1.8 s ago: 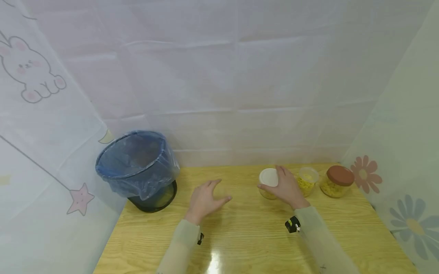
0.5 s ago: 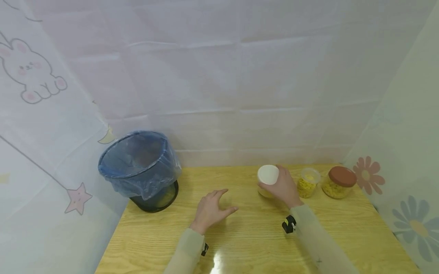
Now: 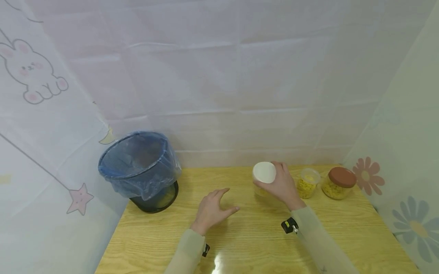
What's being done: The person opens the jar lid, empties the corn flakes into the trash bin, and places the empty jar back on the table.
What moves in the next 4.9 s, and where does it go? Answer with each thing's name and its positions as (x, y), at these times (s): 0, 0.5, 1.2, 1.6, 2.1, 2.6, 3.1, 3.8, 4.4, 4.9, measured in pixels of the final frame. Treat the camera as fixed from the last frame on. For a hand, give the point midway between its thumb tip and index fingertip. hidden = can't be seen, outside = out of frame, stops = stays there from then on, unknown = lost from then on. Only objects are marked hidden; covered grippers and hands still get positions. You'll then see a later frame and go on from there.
clear plastic jar: (263, 186) (255, 187) (236, 200) (234, 202) hidden hidden hidden (234, 208) stops
white round jar lid: (264, 173) (256, 173) (242, 184) (237, 187) (237, 187) (238, 189) (238, 189) (238, 192) stops
left hand: (238, 199) (243, 196) (247, 195) (246, 195) (244, 193) (245, 195) (245, 196) (246, 198) stops
right hand: (268, 172) (258, 173) (243, 184) (238, 186) (240, 189) (240, 191) (239, 193) (239, 194) (242, 198) (247, 197)

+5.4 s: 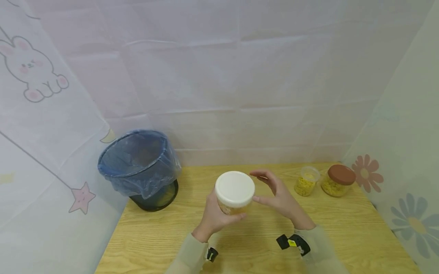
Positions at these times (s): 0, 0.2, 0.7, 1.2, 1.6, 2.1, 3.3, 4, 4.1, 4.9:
right hand: (256, 186) (257, 186) (247, 192) (241, 193) (247, 190) (257, 185) (242, 195) (246, 193) stops

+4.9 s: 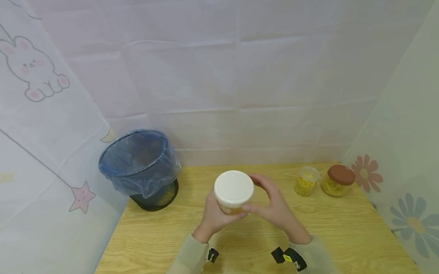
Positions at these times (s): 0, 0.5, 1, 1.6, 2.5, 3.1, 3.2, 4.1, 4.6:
clear plastic jar: (233, 206) (235, 209) (231, 206) (232, 206) (234, 209) (233, 205) (232, 205) (220, 196) (207, 193)
white round jar lid: (234, 187) (239, 190) (232, 187) (232, 187) (238, 191) (242, 186) (243, 186) (254, 182) (256, 182)
left hand: (243, 195) (247, 199) (242, 196) (242, 195) (246, 197) (245, 199) (244, 199) (229, 197) (215, 195)
right hand: (249, 192) (244, 193) (258, 184) (247, 193) (243, 195) (248, 190) (249, 190) (258, 184) (261, 183)

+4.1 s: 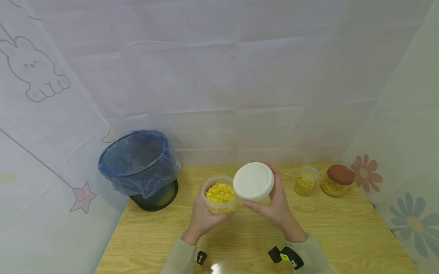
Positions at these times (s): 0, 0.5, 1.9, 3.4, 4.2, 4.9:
clear plastic jar: (219, 196) (207, 193) (145, 178) (95, 155) (108, 159) (110, 159)
white round jar lid: (254, 181) (256, 181) (252, 187) (255, 187) (254, 190) (253, 191)
left hand: (229, 197) (215, 195) (152, 179) (100, 155) (108, 158) (110, 159)

